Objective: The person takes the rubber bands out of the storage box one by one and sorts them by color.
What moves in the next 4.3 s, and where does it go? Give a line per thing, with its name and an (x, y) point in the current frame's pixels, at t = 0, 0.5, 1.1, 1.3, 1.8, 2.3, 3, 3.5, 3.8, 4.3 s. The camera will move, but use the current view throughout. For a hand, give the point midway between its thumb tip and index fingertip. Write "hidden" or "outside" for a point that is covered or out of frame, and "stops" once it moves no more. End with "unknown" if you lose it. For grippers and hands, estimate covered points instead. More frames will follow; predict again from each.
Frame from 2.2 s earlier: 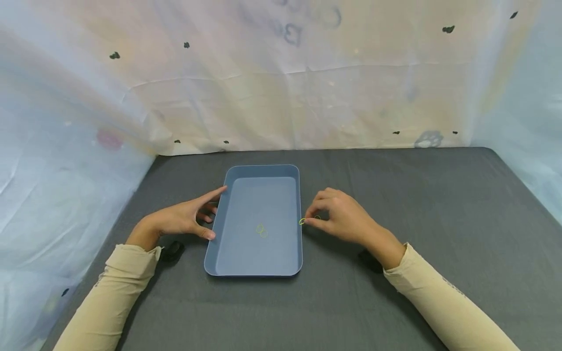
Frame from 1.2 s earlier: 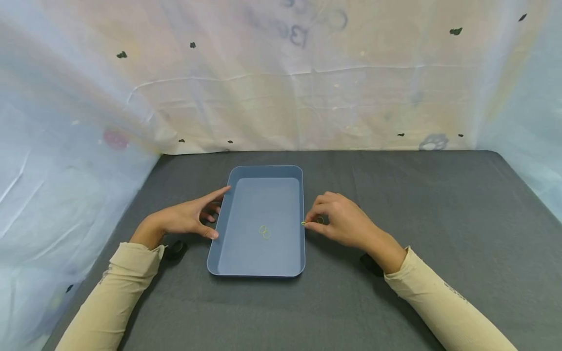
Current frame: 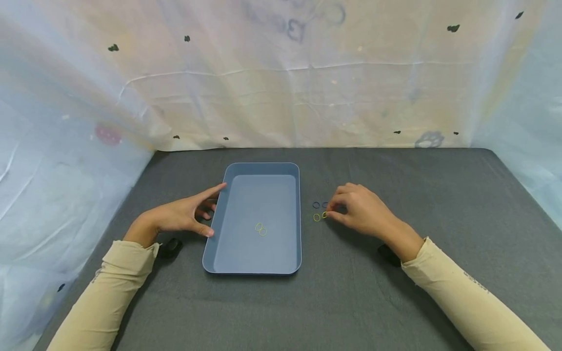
right hand: (325, 217) (326, 218) (326, 217) (325, 218) (324, 219) (323, 220) (322, 218) (318, 216) (312, 217) (301, 217)

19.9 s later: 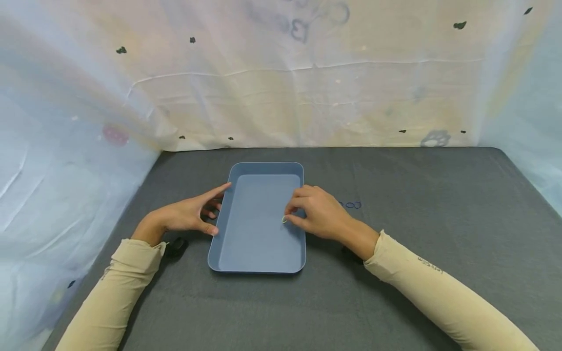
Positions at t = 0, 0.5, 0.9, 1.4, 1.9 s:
yellow rubber band: (284, 219) (292, 216) (299, 212) (305, 210) (315, 210)
right hand: (282, 220) (292, 216) (297, 213) (304, 211) (313, 211)

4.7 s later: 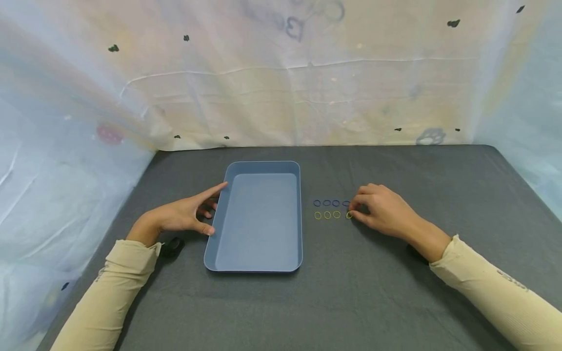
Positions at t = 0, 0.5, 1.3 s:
right hand: (348, 216) (345, 217) (351, 204)

